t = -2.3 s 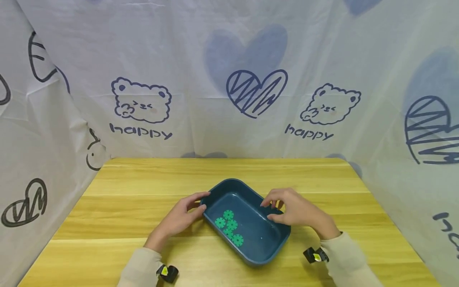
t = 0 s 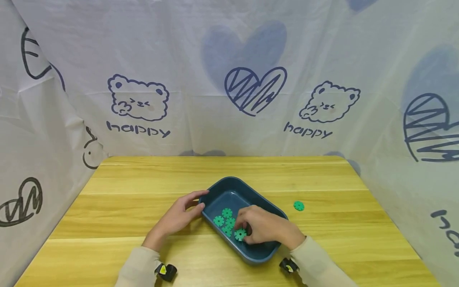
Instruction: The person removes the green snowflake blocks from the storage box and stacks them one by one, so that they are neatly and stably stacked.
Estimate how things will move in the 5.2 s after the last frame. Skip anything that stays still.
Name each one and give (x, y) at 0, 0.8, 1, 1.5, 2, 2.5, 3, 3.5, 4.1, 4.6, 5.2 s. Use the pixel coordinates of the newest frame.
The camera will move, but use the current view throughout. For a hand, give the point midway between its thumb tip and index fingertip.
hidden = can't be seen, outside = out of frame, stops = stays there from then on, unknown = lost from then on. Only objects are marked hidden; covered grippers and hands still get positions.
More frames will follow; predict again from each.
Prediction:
green snowflake block: (240, 234) (278, 204) (285, 201) (295, 200) (297, 203) stops
right hand: (237, 230) (275, 202) (281, 200) (289, 198) (293, 200) stops

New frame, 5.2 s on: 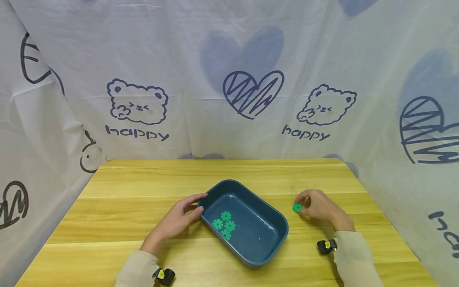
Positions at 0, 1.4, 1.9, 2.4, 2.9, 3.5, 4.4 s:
right hand: (291, 205) (294, 207) (293, 207) (286, 200) (260, 200) (226, 206) (224, 212)

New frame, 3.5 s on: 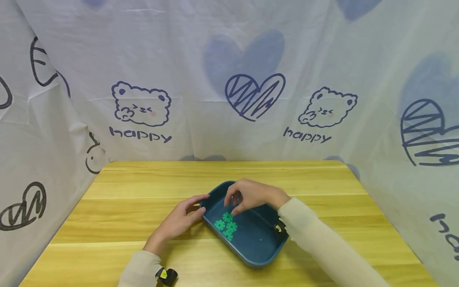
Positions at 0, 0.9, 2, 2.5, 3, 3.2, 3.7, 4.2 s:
green snowflake block: (227, 218) (228, 218) (230, 218) (244, 235) (243, 238) (242, 238) (242, 237) (238, 231)
right hand: (228, 207) (226, 213) (228, 212) (234, 217) (238, 230) (238, 232) (237, 229) (234, 222)

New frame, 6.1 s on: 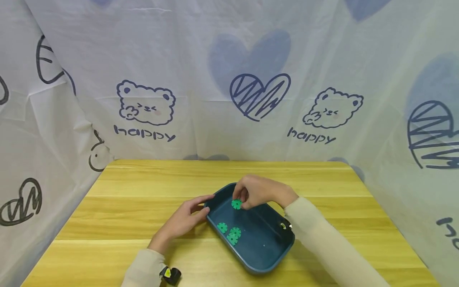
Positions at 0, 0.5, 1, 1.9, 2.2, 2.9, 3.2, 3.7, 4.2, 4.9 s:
green snowflake block: (237, 204) (254, 194) (276, 194) (300, 204) (303, 206) (304, 208) (305, 216) (309, 229) stops
right hand: (236, 201) (252, 192) (274, 194) (296, 202) (298, 204) (299, 205) (300, 205) (301, 212) (301, 227) (300, 227)

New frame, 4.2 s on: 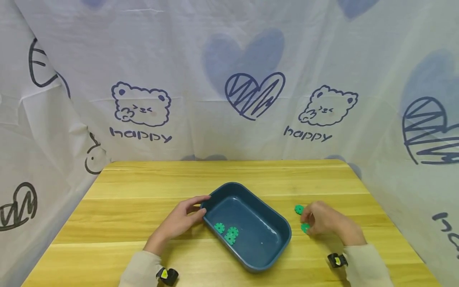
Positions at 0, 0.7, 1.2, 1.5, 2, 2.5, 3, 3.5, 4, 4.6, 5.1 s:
green snowflake block: (306, 228) (305, 227) (305, 210) (300, 207) stops
right hand: (299, 225) (298, 225) (297, 208) (293, 204) (293, 204) (293, 206) (293, 206) (292, 204) (276, 199) (240, 210) (221, 217)

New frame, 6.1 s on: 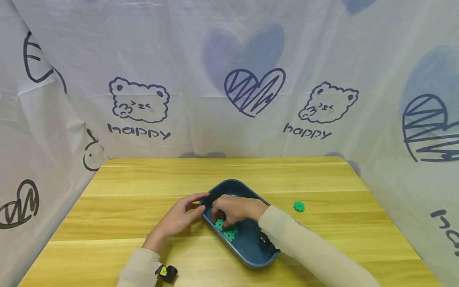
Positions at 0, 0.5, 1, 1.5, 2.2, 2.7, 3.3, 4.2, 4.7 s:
green snowflake block: (219, 224) (221, 224) (225, 207) (251, 190) (286, 190) (296, 196) (299, 202) stops
right hand: (216, 223) (219, 220) (223, 204) (248, 191) (283, 189) (290, 194) (293, 199) stops

